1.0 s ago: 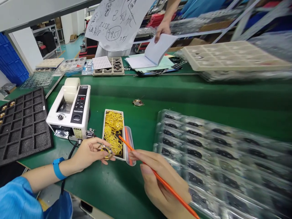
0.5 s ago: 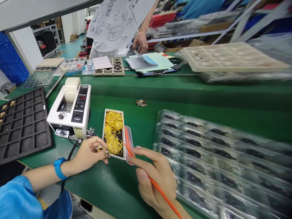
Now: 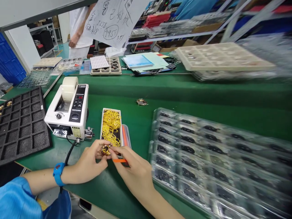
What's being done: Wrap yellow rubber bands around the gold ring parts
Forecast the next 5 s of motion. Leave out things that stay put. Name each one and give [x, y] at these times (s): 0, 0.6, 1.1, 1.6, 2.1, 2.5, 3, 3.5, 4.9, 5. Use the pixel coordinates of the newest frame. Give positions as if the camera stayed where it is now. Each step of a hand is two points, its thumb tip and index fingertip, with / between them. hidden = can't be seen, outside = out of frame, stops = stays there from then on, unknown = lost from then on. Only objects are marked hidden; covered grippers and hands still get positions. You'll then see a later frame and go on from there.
gold watch case: [106, 150] [101, 143] [95, 139] [100, 142] [100, 145] [105, 147] [106, 147] [106, 148] [104, 150] [104, 150]
orange stick tool: [120, 161] [142, 158] [147, 181] outside [253, 204] [143, 153] [128, 146] [125, 147] [124, 161] [123, 162]
yellow ring: [106, 150] [102, 143] [97, 141] [101, 143] [101, 146] [105, 148] hidden hidden hidden hidden
dark round watch disc: hidden hidden hidden hidden [219, 194] [120, 153] [107, 147] [106, 148] [105, 146] [105, 146]
left hand: [106, 161]/[112, 145] [104, 152]/[105, 138] [103, 145]/[96, 133] [106, 148]/[99, 135] [106, 152]/[103, 138] [109, 153]/[110, 141] [108, 155]/[111, 140] [107, 155]/[110, 142] [111, 150]/[106, 145] [111, 151]/[107, 144]
right hand: [112, 150]/[110, 151] [118, 151]/[121, 156] [146, 162]/[139, 166] [264, 206]/outside [234, 198]/outside [125, 149]/[124, 156] [110, 144]/[111, 151] [110, 144]/[110, 150] [109, 147]/[105, 146] [109, 147]/[105, 147]

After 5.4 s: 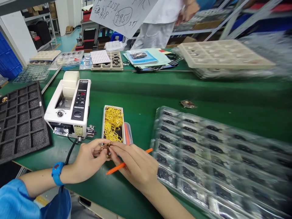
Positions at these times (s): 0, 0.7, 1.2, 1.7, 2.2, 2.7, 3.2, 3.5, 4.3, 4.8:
gold watch case: [106, 150] [105, 149] [106, 150] [107, 150] [107, 148] [107, 155] [103, 151] [108, 148] [118, 148] [119, 150]
orange stick tool: [128, 163] [127, 164] [129, 168] [129, 167] [127, 163] [129, 173] [128, 170] [134, 157] [149, 161] [144, 157]
dark round watch disc: [107, 147] hidden hidden hidden hidden [107, 153] [103, 149] [108, 145] hidden hidden
piece of clear tape: [61, 131] [61, 131] [61, 131] [61, 131] [61, 131] [61, 131] [61, 131] [61, 131] [60, 134] [89, 135]
left hand: [109, 152]/[113, 144] [108, 152]/[112, 145] [107, 153]/[113, 145] [108, 153]/[113, 146] [111, 148]/[106, 146] [114, 158]/[105, 153] [112, 156]/[106, 152] [111, 148]/[106, 154] [58, 130]/[67, 137] [86, 132]/[84, 140]
right hand: [112, 148]/[108, 149] [112, 149]/[109, 149] [112, 150]/[108, 151] [113, 151]/[111, 151] [112, 149]/[114, 150] [114, 156]/[110, 159] [112, 155]/[116, 167] [115, 144]/[117, 161] [124, 153]/[123, 159] [127, 152]/[122, 157]

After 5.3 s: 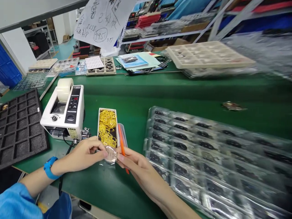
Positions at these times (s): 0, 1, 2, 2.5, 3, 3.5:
gold watch case: [110, 155] [109, 154] [109, 172] [117, 163] [108, 166] [106, 164]
orange stick tool: [123, 150] [122, 145] [115, 162] [143, 174] [141, 180] [130, 179]
piece of clear tape: [109, 156] [109, 155] [98, 161] [114, 157] hidden hidden
left hand: [107, 153]/[105, 160] [106, 153]/[102, 158] [103, 160]/[107, 153] [106, 159]/[104, 135] [108, 166]/[114, 169] [101, 159]/[105, 169]
right hand: [116, 151]/[117, 163] [115, 154]/[116, 164] [113, 165]/[105, 159] [131, 166]/[118, 161] [124, 176]/[113, 171] [118, 171]/[109, 169]

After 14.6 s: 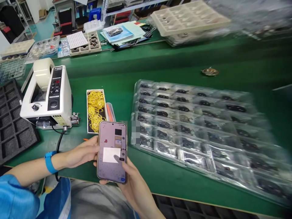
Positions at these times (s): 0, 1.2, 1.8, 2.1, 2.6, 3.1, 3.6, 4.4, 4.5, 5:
left hand: [107, 149]/[114, 137] [111, 172]/[115, 134] [109, 165]/[115, 133] [104, 159]/[111, 135] [107, 160]/[111, 137] [109, 167]/[116, 138] [109, 167]/[117, 139] [107, 167]/[114, 139] stops
right hand: [118, 158]/[108, 144] [108, 166]/[105, 149] [113, 174]/[104, 150] [113, 177]/[105, 149] [118, 166]/[109, 151] [133, 181]/[116, 172] [128, 175]/[114, 162] [131, 169]/[117, 153] [134, 173]/[117, 157] [131, 170]/[115, 157]

